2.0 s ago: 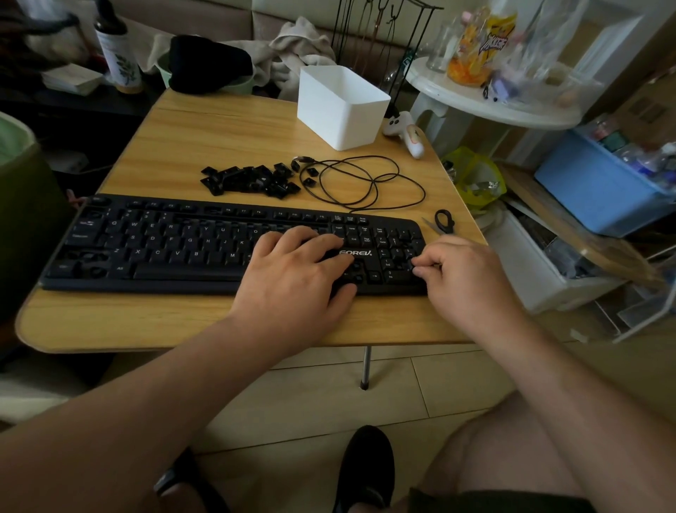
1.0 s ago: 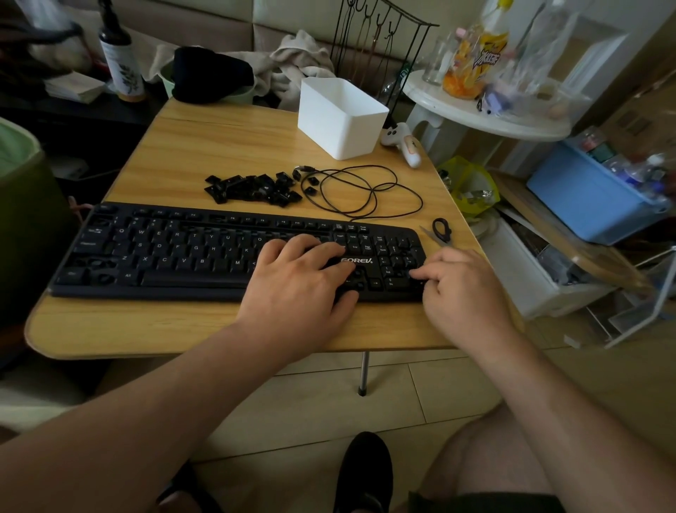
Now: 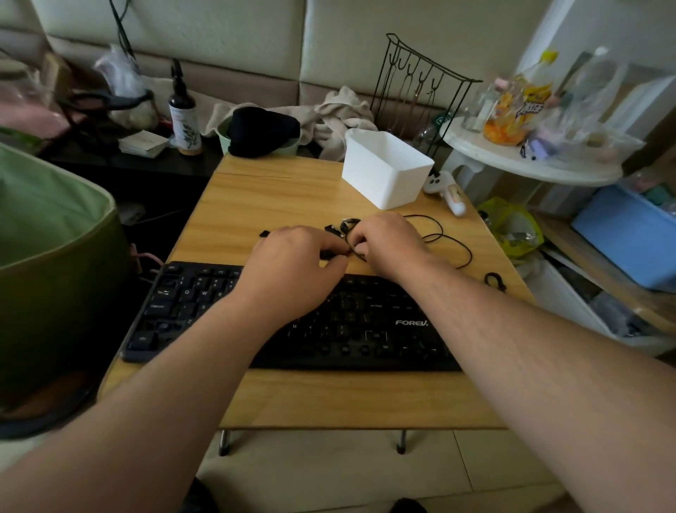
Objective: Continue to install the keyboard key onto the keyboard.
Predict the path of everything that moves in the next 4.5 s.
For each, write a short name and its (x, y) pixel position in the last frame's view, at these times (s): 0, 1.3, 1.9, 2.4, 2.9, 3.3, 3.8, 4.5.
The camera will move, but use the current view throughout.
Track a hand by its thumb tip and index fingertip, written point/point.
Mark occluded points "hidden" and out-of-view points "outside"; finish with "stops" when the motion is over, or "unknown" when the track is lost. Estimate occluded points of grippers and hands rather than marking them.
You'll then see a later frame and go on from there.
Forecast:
black keycap: (373, 249) hidden (470, 321) (462, 333) (460, 335) (464, 332) hidden hidden
left hand: (340, 252)/(350, 242) (396, 261)/(401, 261) (427, 323)/(438, 314) (436, 373)/(433, 341) (430, 368)/(431, 339) (432, 368)/(432, 339) (403, 303)/(409, 293) (326, 250)/(338, 241)
right hand: (366, 247)/(361, 257) (411, 264)/(397, 248) (466, 330)/(461, 317) (457, 340)/(461, 334) (458, 336)/(457, 337) (462, 330)/(465, 338) (412, 285)/(417, 285) (358, 248)/(351, 253)

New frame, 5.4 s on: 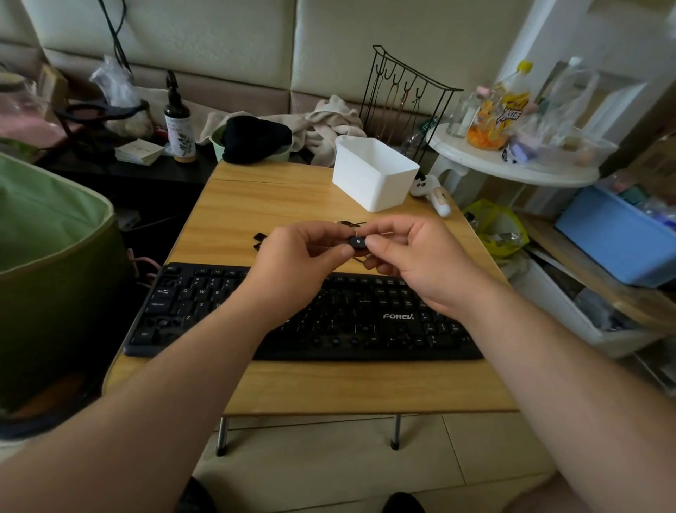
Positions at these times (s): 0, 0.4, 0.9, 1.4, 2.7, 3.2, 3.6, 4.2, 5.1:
black keycap: (357, 242) (372, 267) (369, 324) (361, 337) (358, 338) (356, 310) (353, 290) (358, 312) (352, 336)
left hand: (349, 249)/(353, 233) (367, 271)/(367, 258) (292, 268)/(304, 258) (314, 305)/(327, 296) (328, 302)/(337, 297) (346, 308)/(348, 284) (349, 302)/(349, 292) (341, 304)/(337, 304) (360, 329)/(348, 322)
right hand: (368, 243)/(359, 236) (375, 271)/(370, 260) (365, 331)/(363, 319) (353, 341)/(353, 327) (350, 350)/(350, 332) (359, 321)/(342, 306) (359, 289)/(357, 280) (356, 318)/(352, 303) (353, 346)/(350, 338)

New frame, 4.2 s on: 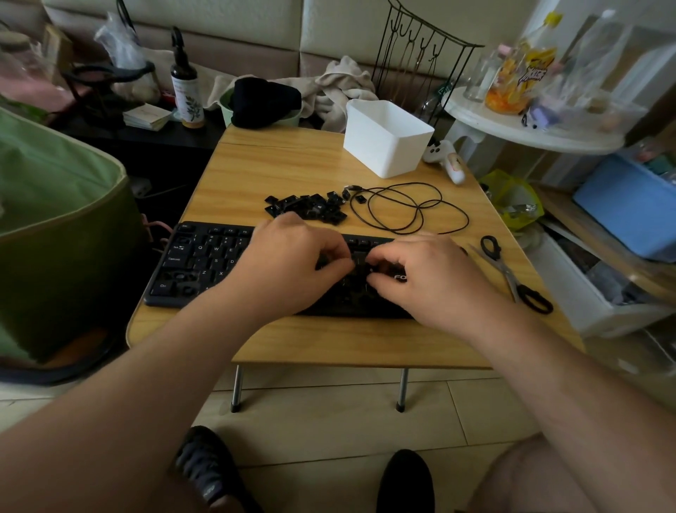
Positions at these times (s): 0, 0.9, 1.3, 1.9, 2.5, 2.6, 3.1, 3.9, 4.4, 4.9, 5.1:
black keycap: (370, 270) (364, 294) (364, 295) (356, 283) (294, 259) (283, 255) (221, 230) (187, 250) (183, 280) (179, 286) hidden
left hand: (354, 260)/(349, 262) (371, 287)/(360, 280) (351, 277)/(360, 271) (327, 255)/(334, 249) (353, 284)/(345, 277) (352, 284)/(346, 278) (215, 230)/(221, 243) (170, 251)/(180, 253) (174, 281)/(168, 249) (184, 287)/(170, 241) (186, 288)/(172, 238)
right hand: (368, 275)/(364, 261) (365, 304)/(362, 296) (364, 299)/(358, 289) (355, 284)/(352, 281) (349, 289)/(342, 289) (347, 290)/(341, 290) (219, 230)/(220, 233) (181, 253)/(190, 248) (171, 284)/(184, 276) (179, 295)/(186, 293) (182, 297)/(182, 296)

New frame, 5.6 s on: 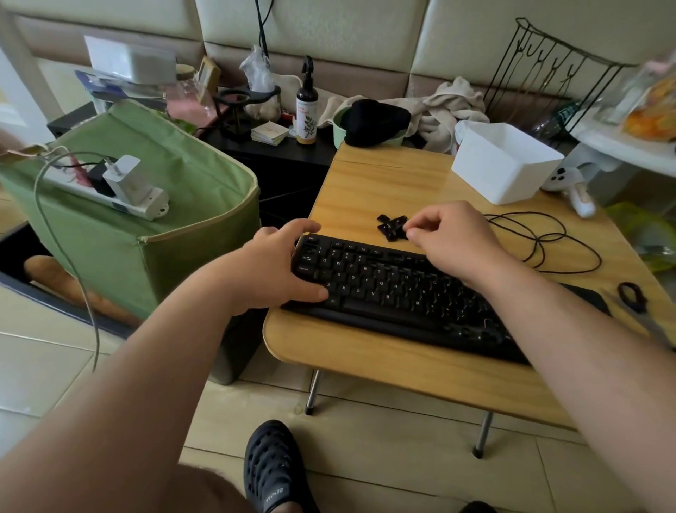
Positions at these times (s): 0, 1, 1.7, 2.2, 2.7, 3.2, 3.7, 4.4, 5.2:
black keycap: hidden (424, 215) (461, 225) (501, 237) (463, 220) (383, 256) (374, 255) (377, 260) hidden
left hand: (328, 294)/(321, 225) (423, 228)/(429, 204) (453, 229)/(452, 224) (489, 240)/(497, 247) (449, 225)/(461, 230) (347, 242)/(341, 231) (376, 246)/(365, 229) (376, 251)/(360, 227) (377, 223)/(376, 200)
right hand: (410, 228)/(400, 228) (430, 215)/(424, 215) (465, 218)/(463, 219) (502, 250)/(498, 222) (466, 225)/(461, 219) (378, 256)/(379, 254) (372, 261)/(371, 259) (378, 266)/(371, 279) (383, 217)/(372, 212)

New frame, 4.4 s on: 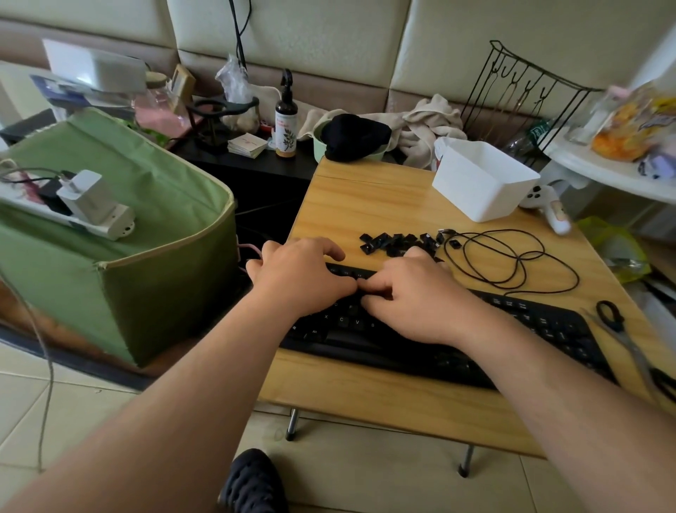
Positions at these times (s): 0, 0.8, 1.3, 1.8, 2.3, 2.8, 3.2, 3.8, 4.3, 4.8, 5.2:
black keycap: hidden (364, 237) (400, 224) (409, 247) (465, 295) (497, 338) (479, 358) (474, 361) hidden hidden hidden
left hand: (359, 275)/(342, 249) (360, 247)/(359, 222) (393, 238)/(399, 206) (391, 237)/(400, 245) (450, 287)/(452, 295) (484, 328)/(486, 335) (467, 340)/(468, 333) (482, 352)/(471, 344) (470, 323)/(466, 318) (431, 267)/(426, 270) (458, 260)/(461, 234)
right hand: (361, 292)/(354, 305) (366, 238)/(355, 233) (401, 236)/(389, 212) (416, 245)/(414, 236) (465, 304)/(458, 287) (499, 345)/(485, 321) (472, 361)/(465, 345) (475, 369)/(476, 363) (463, 308)/(461, 306) (433, 271)/(433, 268) (467, 254)/(456, 254)

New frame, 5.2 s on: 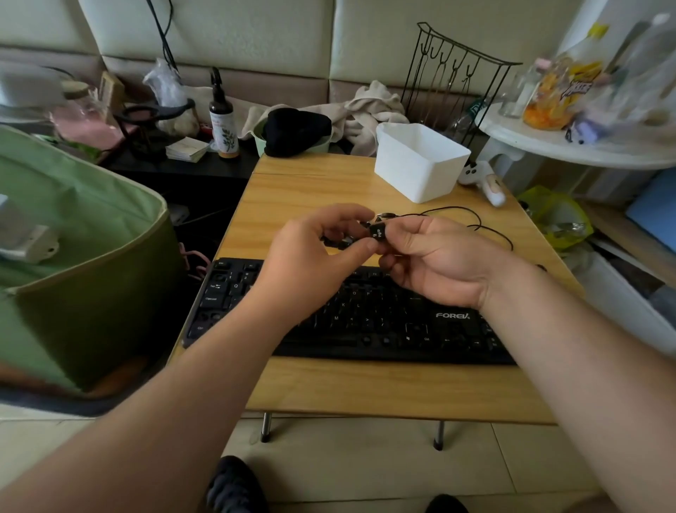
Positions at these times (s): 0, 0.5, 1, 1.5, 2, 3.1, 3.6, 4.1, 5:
black keycap: (377, 231) (382, 236) (361, 239) (349, 238) (486, 256) (517, 277) (520, 278) (519, 302) (508, 303)
left hand: (373, 242)/(372, 215) (371, 243)/(385, 218) (357, 246)/(351, 242) (334, 237)/(341, 250) (471, 262)/(473, 267) (509, 266)/(515, 264) (512, 280)/(509, 249) (460, 277)/(487, 266) (501, 304)/(517, 298)
right hand: (382, 235)/(372, 236) (389, 243)/(374, 229) (372, 235)/(361, 230) (352, 250)/(346, 228) (487, 267)/(482, 249) (524, 279)/(520, 267) (519, 286)/(512, 270) (516, 309)/(506, 296) (515, 298)/(512, 306)

